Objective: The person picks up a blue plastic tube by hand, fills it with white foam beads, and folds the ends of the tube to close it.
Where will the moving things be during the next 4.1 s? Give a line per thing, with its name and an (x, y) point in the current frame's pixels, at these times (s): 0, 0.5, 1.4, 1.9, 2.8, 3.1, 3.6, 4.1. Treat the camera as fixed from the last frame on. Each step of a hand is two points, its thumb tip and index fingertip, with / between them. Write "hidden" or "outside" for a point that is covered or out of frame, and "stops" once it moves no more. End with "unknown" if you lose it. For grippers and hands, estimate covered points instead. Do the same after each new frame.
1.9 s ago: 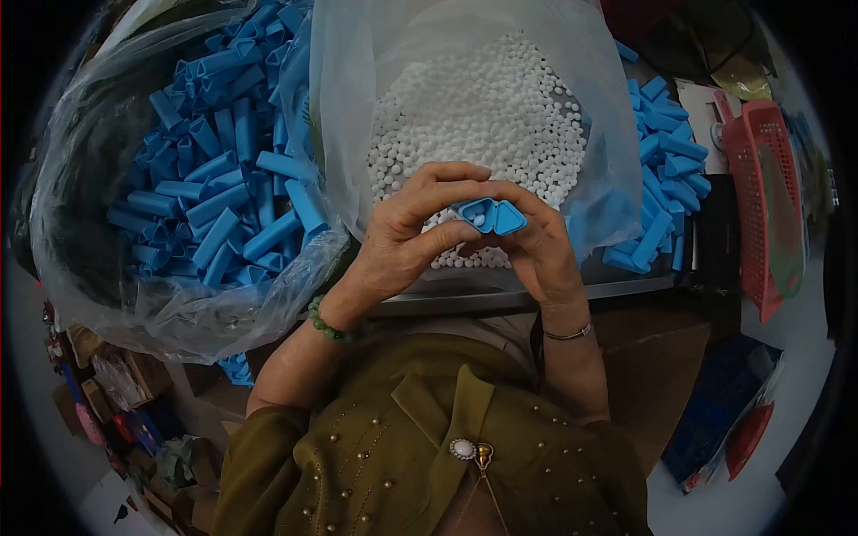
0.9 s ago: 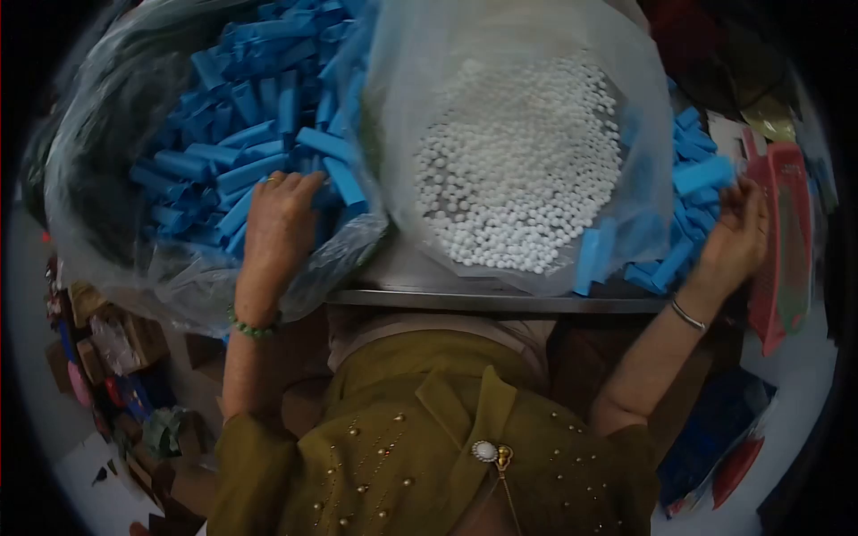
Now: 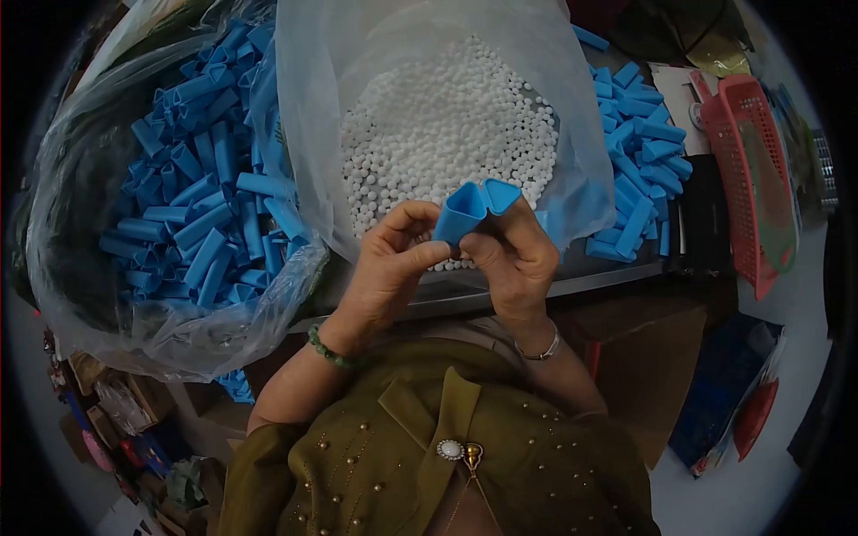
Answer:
blue plastic tube: (464, 214) (487, 235) (461, 196) (468, 199) (481, 209) (478, 213) (499, 208) (485, 216)
left hand: (438, 242)/(443, 210) (418, 251)/(416, 191) (425, 200)/(446, 173) (439, 206)/(466, 170) (418, 203)/(421, 190) (436, 200)/(441, 175) (417, 217)/(425, 204) (447, 216)/(444, 192)
right hand: (461, 239)/(468, 196) (496, 248)/(499, 234) (459, 217)/(460, 186) (456, 221)/(460, 188) (474, 222)/(475, 192) (465, 232)/(467, 201) (483, 230)/(493, 197) (474, 233)/(479, 201)

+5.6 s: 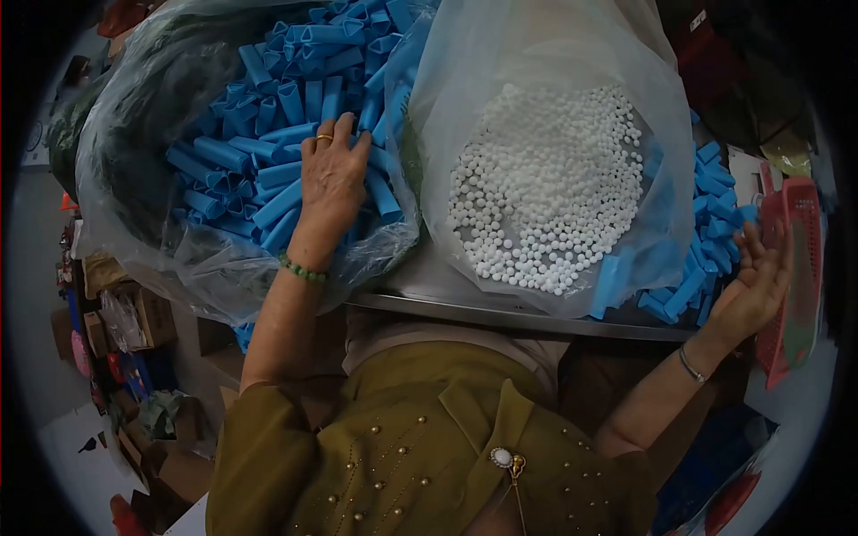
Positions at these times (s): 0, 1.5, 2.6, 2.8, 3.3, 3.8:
blue plastic tube: (374, 154) (630, 259) (555, 210) (557, 214) (573, 225) (573, 230)
left hand: (347, 161)/(364, 135) (602, 226)/(617, 194) (518, 221)/(522, 196) (529, 211)/(550, 190) (538, 228)/(563, 189) (527, 239)/(545, 190)
right hand: (774, 252)/(774, 225) (614, 261)/(621, 242) (543, 228)/(552, 203) (545, 229)/(551, 202) (552, 237)/(559, 208) (577, 243)/(580, 216)

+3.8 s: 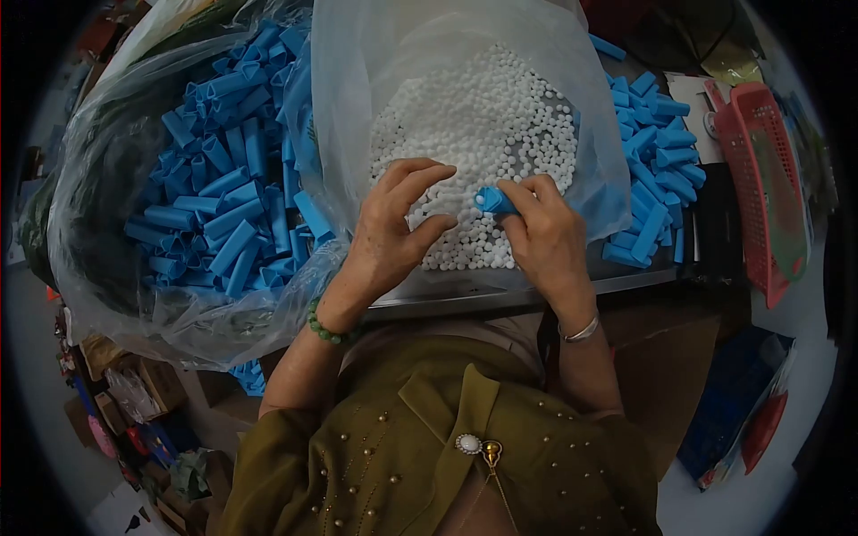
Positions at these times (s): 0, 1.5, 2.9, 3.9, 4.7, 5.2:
blue plastic tube: (495, 201) (667, 176) hidden hidden hidden hidden
blue plastic tube: hidden hidden (297, 191) (474, 215) (492, 201) (488, 209)
left hand: (450, 223)/(453, 171) (325, 189)/(305, 129) (291, 211)/(270, 171) (437, 227)/(441, 184) (463, 205)/(486, 175) (470, 217)/(485, 181)
right hand: (510, 213)/(503, 185) (722, 212)/(693, 166) (466, 251)/(455, 216) (485, 226)/(488, 214) (486, 217)/(488, 189) (484, 226)/(482, 196)

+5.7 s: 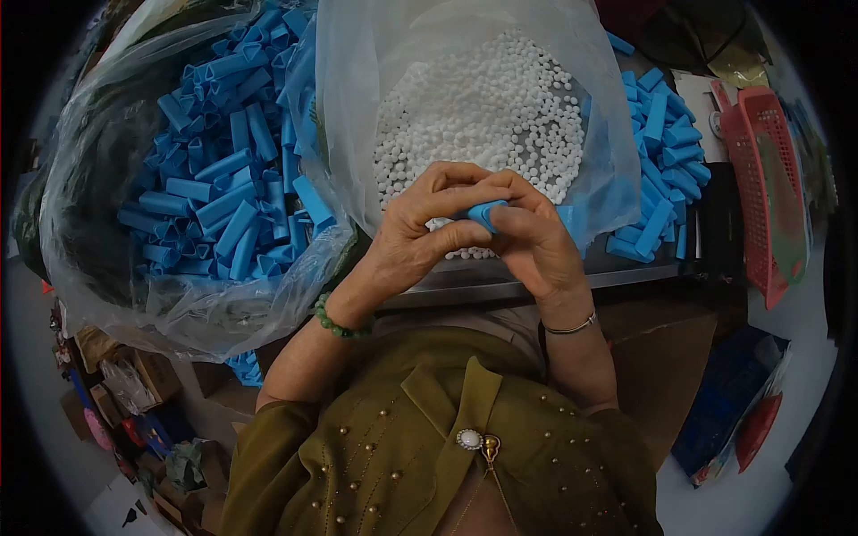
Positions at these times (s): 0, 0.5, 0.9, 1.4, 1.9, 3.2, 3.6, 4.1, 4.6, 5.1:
blue plastic tube: (487, 214) (590, 186) hidden hidden hidden hidden hidden hidden hidden hidden
blue plastic tube: hidden hidden hidden (445, 191) (519, 213) (495, 182) (492, 189) (500, 213) (720, 132) hidden
left hand: (484, 232)/(500, 190) (336, 168)/(332, 123) (227, 168)/(235, 141) (410, 205)/(408, 172) (442, 245)/(446, 184) (459, 184)/(481, 146) (477, 204)/(491, 170) (489, 230)/(507, 190) (244, 211)/(236, 186) (316, 207)/(295, 166)
right hand: (504, 198)/(479, 187) (667, 201)/(637, 165) (710, 162)/(700, 134) (473, 212)/(462, 185) (530, 222)/(534, 212) (488, 203)/(494, 176) (503, 199)/(485, 181) (506, 206)/(491, 186) (743, 165)/(729, 137) (480, 221)/(480, 181)

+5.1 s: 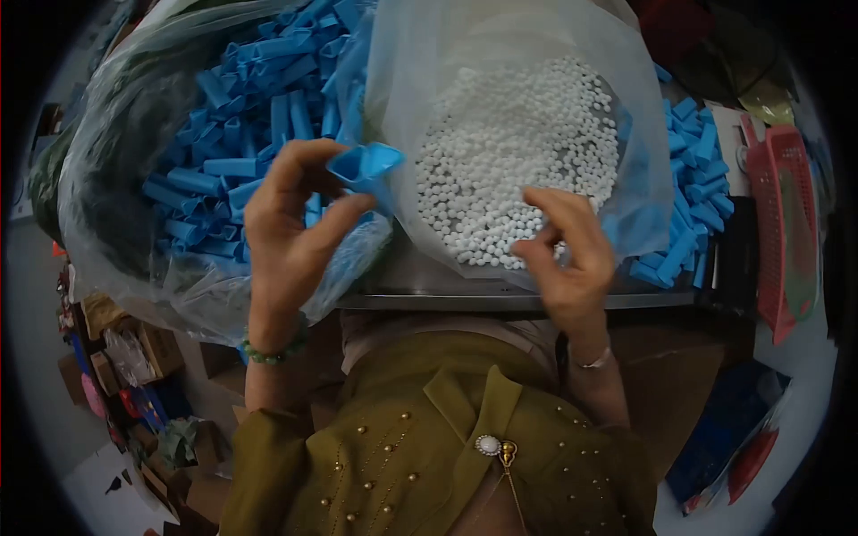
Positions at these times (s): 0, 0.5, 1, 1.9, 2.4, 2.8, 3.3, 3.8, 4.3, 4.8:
blue plastic tube: (366, 172) (544, 216) (537, 194) (539, 204) (538, 227) (670, 244) hidden hidden hidden hidden
blue plastic tube: (350, 195) (350, 195) (350, 195) (350, 195) (350, 195) (350, 195) (350, 195) (346, 205) (299, 174) (511, 215)
left hand: (366, 202)/(349, 158) (481, 243)/(500, 180) (502, 201)/(519, 180) (525, 224)/(541, 188) (536, 245)/(562, 209) (538, 281)/(565, 200) (320, 196)/(334, 175) (328, 200)/(335, 175) (286, 196)/(284, 168) (495, 257)/(495, 207)
right hand: (524, 234)/(529, 195) (566, 233)/(562, 226) (537, 216)/(535, 187) (529, 222)/(523, 193) (551, 212)/(538, 202) (708, 285)/(690, 241) (743, 206)/(735, 177) (531, 235)/(518, 223) (532, 235)/(523, 225) (496, 233)/(511, 214)

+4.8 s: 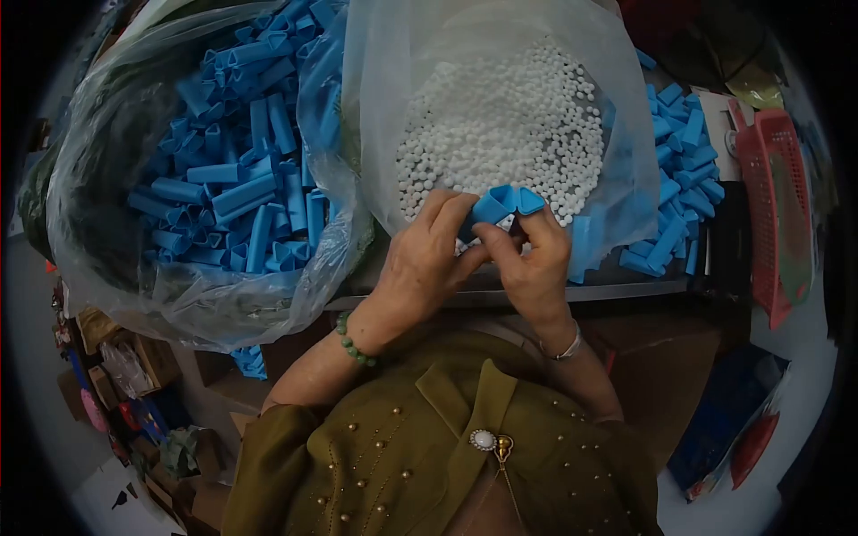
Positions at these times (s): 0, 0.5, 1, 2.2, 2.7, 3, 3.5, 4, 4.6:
blue plastic tube: (493, 209) (570, 218) (600, 162) (521, 166) (529, 175) (536, 182) (534, 179) (527, 202) (722, 151)
clear plastic bag of white foam beads: (499, 134) (499, 140) (491, 107) (501, 124) stops
left hand: (479, 252)/(476, 201) (449, 280)/(464, 260) (445, 202)/(437, 195) (501, 173)/(516, 145) (506, 174)/(532, 146) (515, 171)/(531, 143) (520, 181)/(535, 151) (527, 218)/(542, 182) (240, 200)/(239, 169)
right hand: (479, 228)/(492, 208) (557, 234)/(566, 214) (591, 178)/(601, 162) (516, 189)/(523, 164) (522, 194)/(525, 175) (518, 199)/(527, 172) (519, 199)/(525, 176) (543, 189)/(516, 176) (748, 175)/(738, 148)

